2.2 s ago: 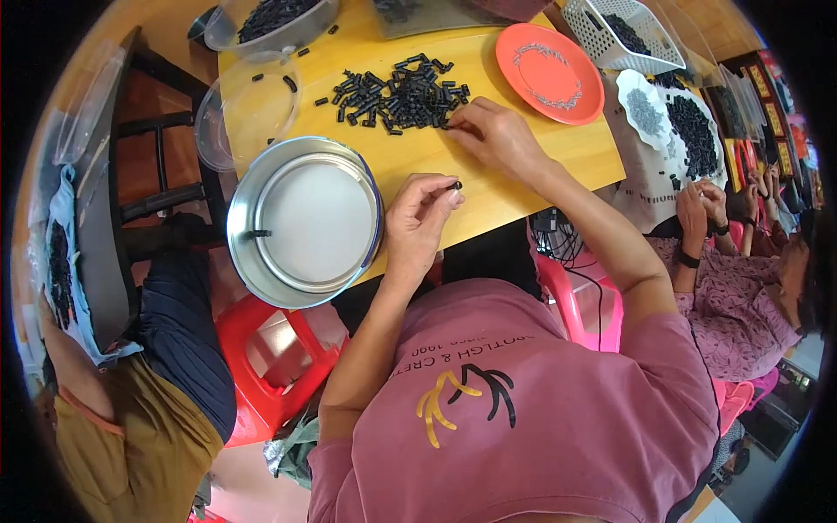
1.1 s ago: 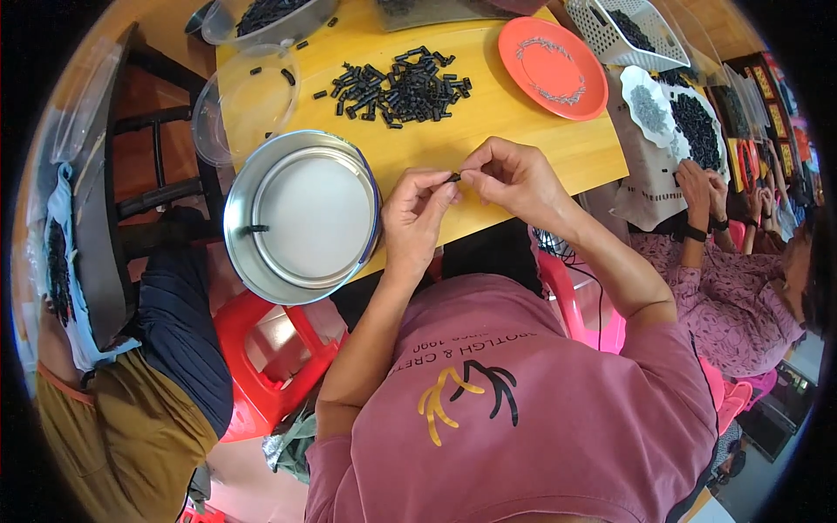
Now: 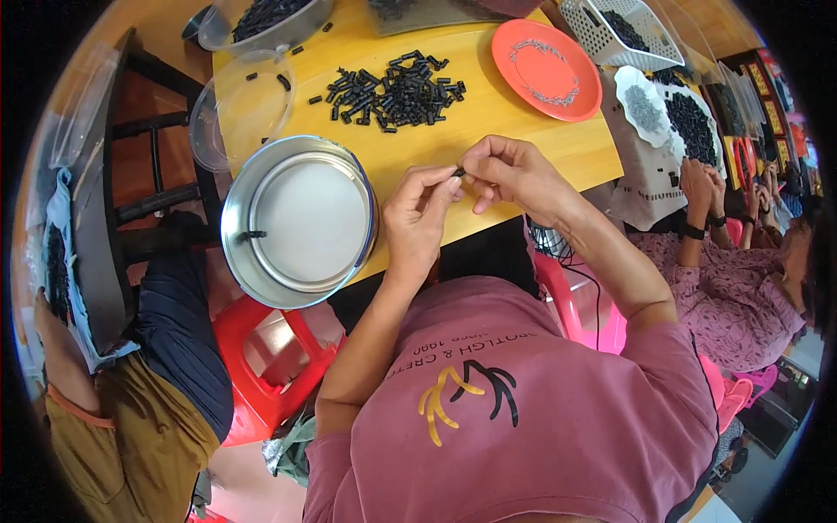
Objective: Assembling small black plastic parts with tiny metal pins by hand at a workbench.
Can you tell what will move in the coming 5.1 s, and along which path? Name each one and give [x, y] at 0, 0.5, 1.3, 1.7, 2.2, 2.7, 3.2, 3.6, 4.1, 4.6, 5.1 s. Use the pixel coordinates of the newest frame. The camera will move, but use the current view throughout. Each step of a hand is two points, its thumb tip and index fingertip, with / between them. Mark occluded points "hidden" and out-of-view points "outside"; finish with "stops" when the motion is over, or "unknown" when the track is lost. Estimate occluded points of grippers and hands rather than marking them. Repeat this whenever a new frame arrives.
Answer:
black plastic sleeve: [458, 173] [468, 183] [470, 192] [473, 255] [309, 223] [268, 264] stops
black plastic plunger: [463, 170] [473, 180] [482, 189] [481, 255] [322, 220] [288, 230] [288, 230] hidden hidden hidden hidden
black plastic sleeve: hidden hidden hidden hidden hidden hidden hidden [466, 119] [439, 164] [447, 172] [456, 180]
left hand: [453, 184]/[453, 169] [471, 195]/[467, 179] [465, 201]/[465, 182] [467, 254]/[468, 241] [313, 236]/[293, 218] [472, 254]/[479, 240] [475, 206]/[480, 199] [456, 188]/[458, 170] [449, 183]/[451, 172] [465, 203]/[470, 194] [453, 192]/[449, 177]
right hand: [468, 162]/[468, 174] [476, 185]/[486, 186] [493, 185]/[468, 192] [495, 249]/[472, 247] [419, 157]/[416, 152] [463, 96]/[462, 87] [467, 89]/[464, 75] [471, 124]/[473, 112] [468, 161]/[465, 139] [446, 177]/[437, 160] [467, 183]/[460, 176]

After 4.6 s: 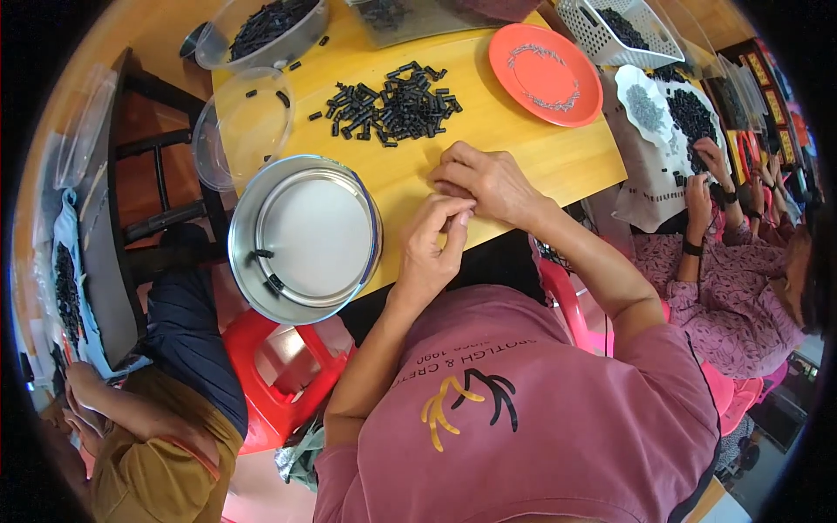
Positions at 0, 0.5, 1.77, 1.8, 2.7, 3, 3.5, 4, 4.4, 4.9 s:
tiny metal pin: hidden hidden hidden hidden [470, 171] [460, 193] [456, 190] [454, 189] [452, 188] hidden
black plastic plunger: hidden hidden hidden hidden hidden hidden hidden [449, 136] [465, 156] [460, 174]
left hand: [465, 216]/[470, 207] [453, 206]/[449, 190] [455, 208]/[453, 197] [455, 208]/[452, 197] [451, 203]/[446, 190] [456, 205]/[451, 192] [453, 202]/[450, 190] stops
right hand: [446, 190]/[436, 173] [466, 197]/[459, 190] [521, 72]/[518, 65] [521, 71]/[517, 64] [478, 176]/[476, 168] [468, 192]/[464, 189] [455, 160]/[456, 161] [455, 141]/[460, 133] [471, 165]/[458, 148] [467, 182]/[454, 162]

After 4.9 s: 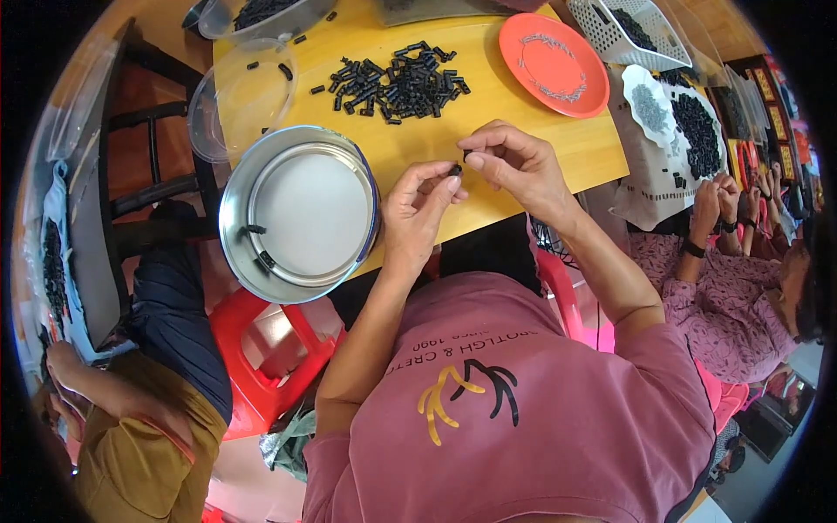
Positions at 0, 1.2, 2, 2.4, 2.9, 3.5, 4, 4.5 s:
black plastic sleeve: [454, 170] [455, 171] [471, 178] [478, 189] [472, 238] [391, 298] [305, 215] [303, 207]
black plastic plunger: [467, 154] [463, 166] [475, 175] [490, 186] [483, 237] [391, 222] [319, 212] [313, 204]
left hand: [453, 182]/[452, 165] [455, 185]/[452, 171] [470, 184]/[468, 178] [473, 195]/[471, 184] [459, 240]/[467, 224] [385, 292]/[377, 301] [294, 236]/[279, 211] [471, 238]/[476, 222]
right hand: [474, 163]/[462, 143] [479, 174]/[471, 160] [473, 167]/[483, 184] [501, 173]/[462, 185] [487, 247]/[451, 233] [384, 298]/[381, 293] [442, 127]/[441, 125] [442, 117]/[454, 112]

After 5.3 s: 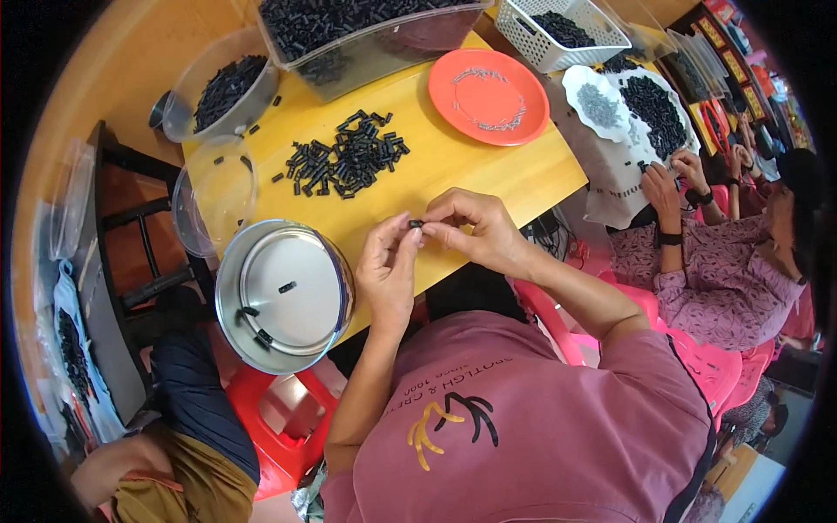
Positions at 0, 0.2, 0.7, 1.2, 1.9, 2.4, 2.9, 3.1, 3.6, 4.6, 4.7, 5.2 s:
tiny metal pin: hidden hidden hidden [466, 83] [453, 154] [420, 212] hidden hidden hidden hidden hidden hidden
black plastic plunger: hidden hidden hidden hidden hidden hidden hidden hidden [389, 162] [413, 216] [413, 216] [412, 223]
right hand: [433, 230]/[431, 222] [452, 173]/[450, 168] [459, 107]/[456, 97] [469, 83]/[469, 81] [463, 142]/[451, 152] [428, 209]/[418, 206] [405, 172]/[403, 161] [402, 171]/[405, 161] [393, 167]/[401, 158] [423, 218]/[416, 207] [424, 218]/[417, 207] [423, 223]/[423, 215]

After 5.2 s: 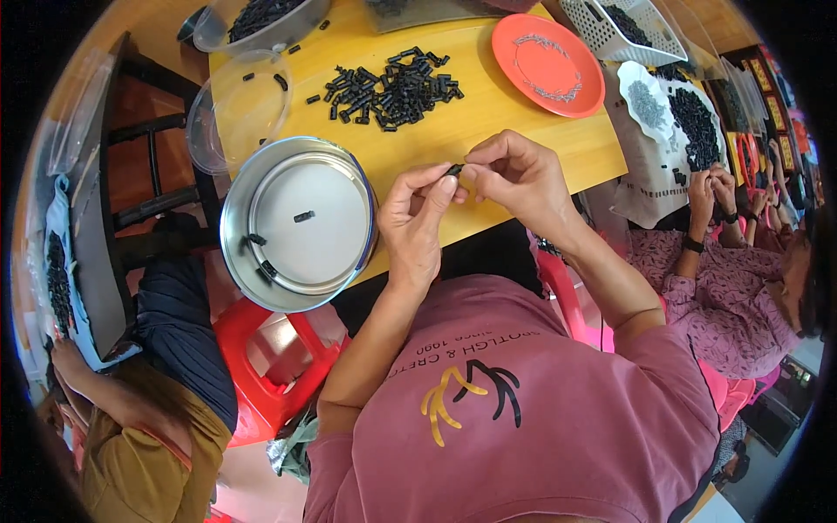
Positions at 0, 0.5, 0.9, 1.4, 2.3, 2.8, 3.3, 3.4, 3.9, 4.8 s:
black plastic sleeve: [452, 170] [455, 166] [456, 164] [463, 173] [469, 179] [466, 177] [466, 181] [466, 180] [484, 193] [332, 227]
black plastic plunger: [460, 167] [463, 162] [466, 162] [471, 173] [474, 176] [472, 173] [472, 177] [471, 176] [494, 190] [339, 219]
left hand: [450, 182]/[446, 167] [447, 178]/[449, 162] [449, 178]/[449, 161] [454, 181]/[456, 167] [466, 187]/[466, 175] [465, 186]/[464, 170] [466, 190]/[462, 178] [466, 189]/[462, 176] [478, 203]/[478, 185] [334, 241]/[321, 219]
right hand: [472, 169]/[474, 161] [467, 171]/[465, 157] [476, 168]/[463, 149] [488, 176]/[485, 168] [484, 179]/[483, 177] [482, 173]/[482, 173] [479, 175]/[479, 176] [479, 172]/[479, 172] [501, 176]/[480, 200] [420, 161]/[412, 159]

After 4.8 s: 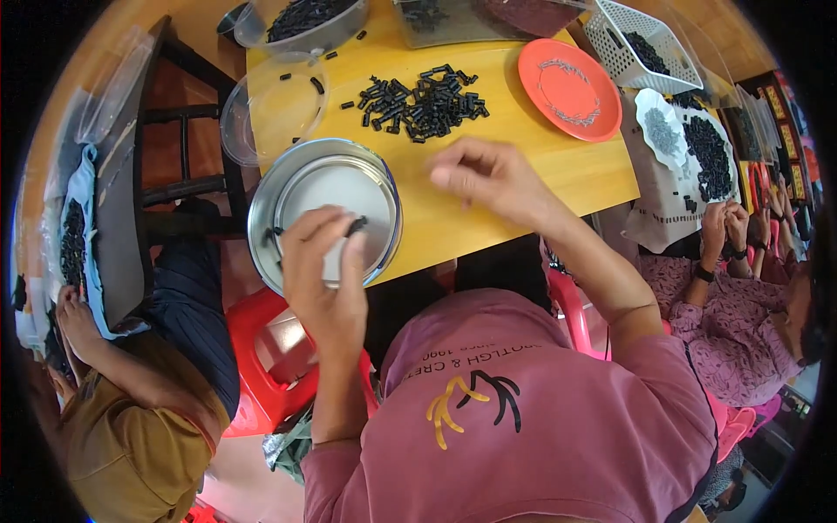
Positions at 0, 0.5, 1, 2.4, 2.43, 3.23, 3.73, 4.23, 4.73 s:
black plastic sleeve: [354, 228] [329, 217] stops
black plastic plunger: [362, 221] [337, 214] stops
black plastic sleeve: hidden [467, 105] [479, 140] [480, 180] [480, 179] [484, 184] [478, 190] stops
small black plastic part: hidden hidden hidden hidden hidden hidden hidden [464, 122] [487, 155]
left hand: [358, 239]/[348, 217] [501, 260]/[508, 245] [476, 183]/[476, 166] [480, 189]/[479, 175] [480, 189]/[479, 175] [485, 193]/[484, 179] [477, 199]/[478, 185] stops
right hand: [444, 172]/[435, 170] [476, 111]/[476, 98] [490, 138]/[484, 134] [540, 87]/[538, 77] [539, 85]/[538, 76] [496, 181]/[495, 180] [486, 128]/[487, 119] [466, 128]/[468, 118] [499, 155]/[482, 141]

